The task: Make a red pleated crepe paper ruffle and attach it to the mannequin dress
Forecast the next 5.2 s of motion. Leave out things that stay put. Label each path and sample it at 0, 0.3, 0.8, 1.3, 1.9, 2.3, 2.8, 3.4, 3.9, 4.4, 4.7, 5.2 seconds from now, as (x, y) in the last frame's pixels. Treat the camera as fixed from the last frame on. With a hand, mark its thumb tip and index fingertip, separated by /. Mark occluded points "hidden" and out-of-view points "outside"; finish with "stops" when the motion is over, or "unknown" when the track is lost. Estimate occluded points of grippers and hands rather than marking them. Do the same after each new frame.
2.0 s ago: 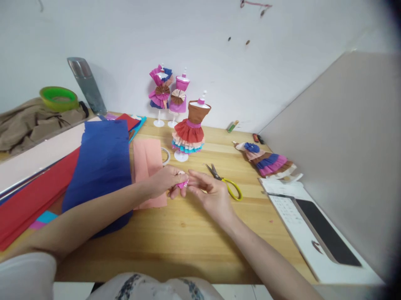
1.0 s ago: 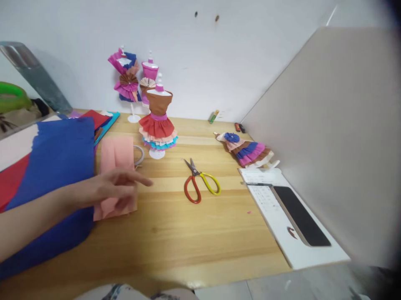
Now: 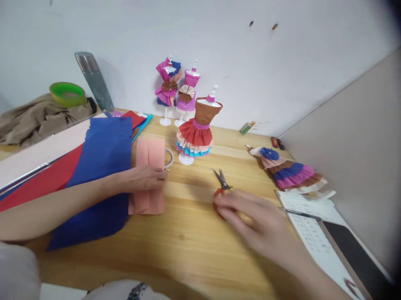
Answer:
white tape roll: (167, 158) (170, 156) (177, 170) (195, 177) (200, 180) (203, 181) (186, 214) (203, 192) (203, 185) (194, 185) (202, 188) (208, 185)
left hand: (160, 184)/(159, 187) (155, 182)/(154, 187) (153, 171)/(165, 172) (155, 170)/(160, 173) (171, 170)/(167, 178) (165, 196)/(152, 197) (150, 196)/(131, 200) (118, 177)/(103, 187) (172, 242)/(153, 252) (202, 271)/(186, 272) (181, 262)/(168, 267) (158, 232)/(137, 240)
right hand: (218, 210)/(208, 202) (164, 169)/(163, 168) (173, 180)/(177, 181) (190, 185)/(192, 187) (197, 189)/(200, 192) (198, 194)/(202, 196) (188, 236)/(193, 216) (207, 198)/(215, 209) (192, 189)/(204, 193) (183, 191)/(188, 192) (186, 205)/(185, 192) (202, 174)/(190, 179)

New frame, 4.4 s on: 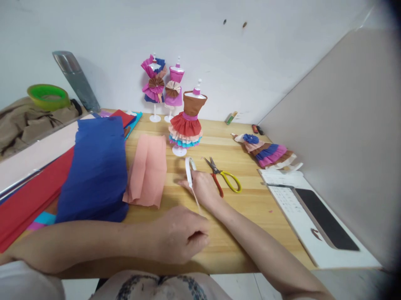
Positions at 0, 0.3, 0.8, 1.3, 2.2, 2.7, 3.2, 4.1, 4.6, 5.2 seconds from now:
white tape roll: (190, 172) (197, 172) (202, 169) (198, 172) (186, 184) (190, 189) (185, 195) (172, 187) (192, 183) (206, 180)
left hand: (204, 238)/(191, 240) (186, 235)/(175, 239) (163, 213)/(145, 222) (161, 195)/(150, 202) (154, 186)/(144, 189) (162, 192)/(151, 197) (162, 191)/(149, 195) (158, 181)/(154, 184) (170, 185)/(165, 192) (180, 186)/(183, 179)
right hand: (180, 180)/(185, 181) (184, 191)/(182, 180) (195, 161)/(185, 167) (209, 156)/(189, 168) (203, 175)/(194, 189) (209, 181)/(199, 201) (201, 186)/(193, 208) (186, 180)/(177, 179) (201, 177)/(194, 178) (217, 173)/(209, 173)

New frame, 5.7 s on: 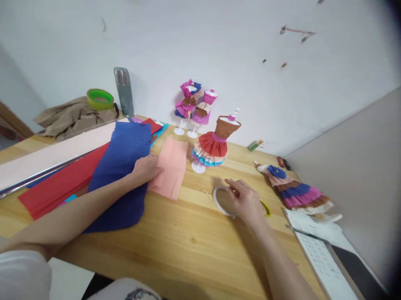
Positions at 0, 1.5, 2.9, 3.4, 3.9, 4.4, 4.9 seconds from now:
peach crepe paper piece: (170, 167) (167, 169) (174, 153) (174, 153) (173, 169) (181, 169) (173, 172)
dark blue crepe paper sheet: (122, 171) (85, 77) (159, 187) (124, 159) (97, 146) (104, 147) (103, 149)
left hand: (161, 167)/(157, 162) (83, 98)/(82, 91) (154, 204)/(145, 219) (94, 149)/(99, 150) (113, 150)/(102, 132) (105, 146)/(90, 130) (109, 152)/(108, 149)
right hand: (226, 187)/(222, 182) (176, 190)/(170, 189) (178, 191)/(182, 166) (178, 193)/(171, 181) (175, 193)/(171, 189) (182, 187)/(181, 195) (174, 194)/(170, 184)

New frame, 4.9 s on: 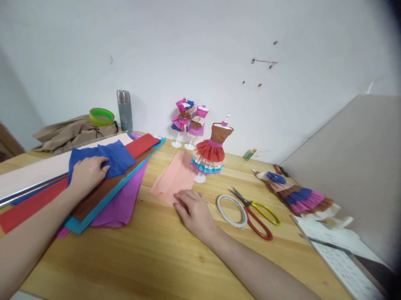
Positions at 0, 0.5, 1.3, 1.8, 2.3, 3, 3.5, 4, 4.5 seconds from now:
peach crepe paper piece: (175, 178) (174, 163) stops
dark blue crepe paper sheet: (101, 161) (103, 161) (170, 208) (175, 235) (166, 210) (172, 193) (174, 186) (177, 178) (180, 181)
left hand: (108, 163)/(106, 161) (102, 159)/(92, 154) (164, 195)/(166, 190) (170, 200)/(173, 193) (153, 180)/(155, 182) (159, 185)/(157, 179) (154, 177)/(155, 177) (147, 171)/(142, 172) (144, 166)/(143, 162)
right hand: (176, 205)/(172, 195) (172, 214)/(168, 190) (181, 212)/(173, 186) unknown

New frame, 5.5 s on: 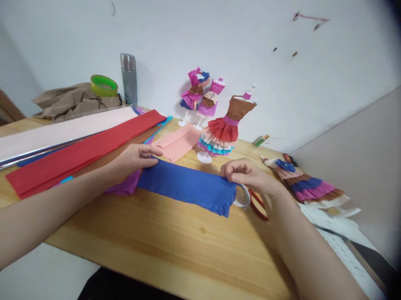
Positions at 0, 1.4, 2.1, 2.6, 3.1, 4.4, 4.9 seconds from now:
dark blue crepe paper sheet: (188, 187) (188, 235) (189, 240) (186, 237) (175, 216) (162, 188) (155, 168)
left hand: (162, 164)/(162, 157) (174, 184)/(168, 193) (174, 190)/(161, 197) (174, 187)/(160, 193) (165, 162)/(159, 169) (153, 144)/(148, 154) (139, 134)/(132, 141)
right hand: (228, 176)/(229, 184) (178, 199)/(185, 202) (171, 198)/(182, 207) (175, 192)/(177, 201) (175, 195)/(178, 202) (178, 198)/(176, 198) (181, 184)/(183, 190)

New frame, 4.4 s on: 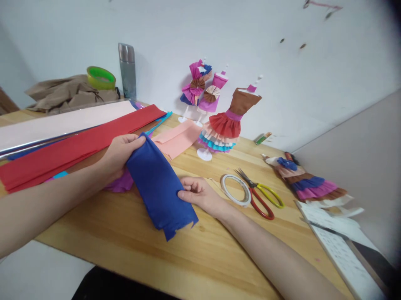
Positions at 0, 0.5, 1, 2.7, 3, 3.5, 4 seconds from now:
dark blue crepe paper sheet: (160, 185) (152, 164) (167, 155) (168, 156) (170, 159) stops
left hand: (150, 138)/(146, 149) (136, 128)/(128, 135) (144, 134)/(137, 138) (142, 132)/(133, 139) (145, 136)/(138, 141) (152, 139)/(148, 135) (149, 134)/(145, 140)
right hand: (176, 195)/(174, 195) (179, 181)/(181, 187) (203, 164)/(207, 168) (208, 157)/(208, 167) (206, 157)/(206, 168) (205, 158)/(205, 169) (209, 158)/(206, 168)

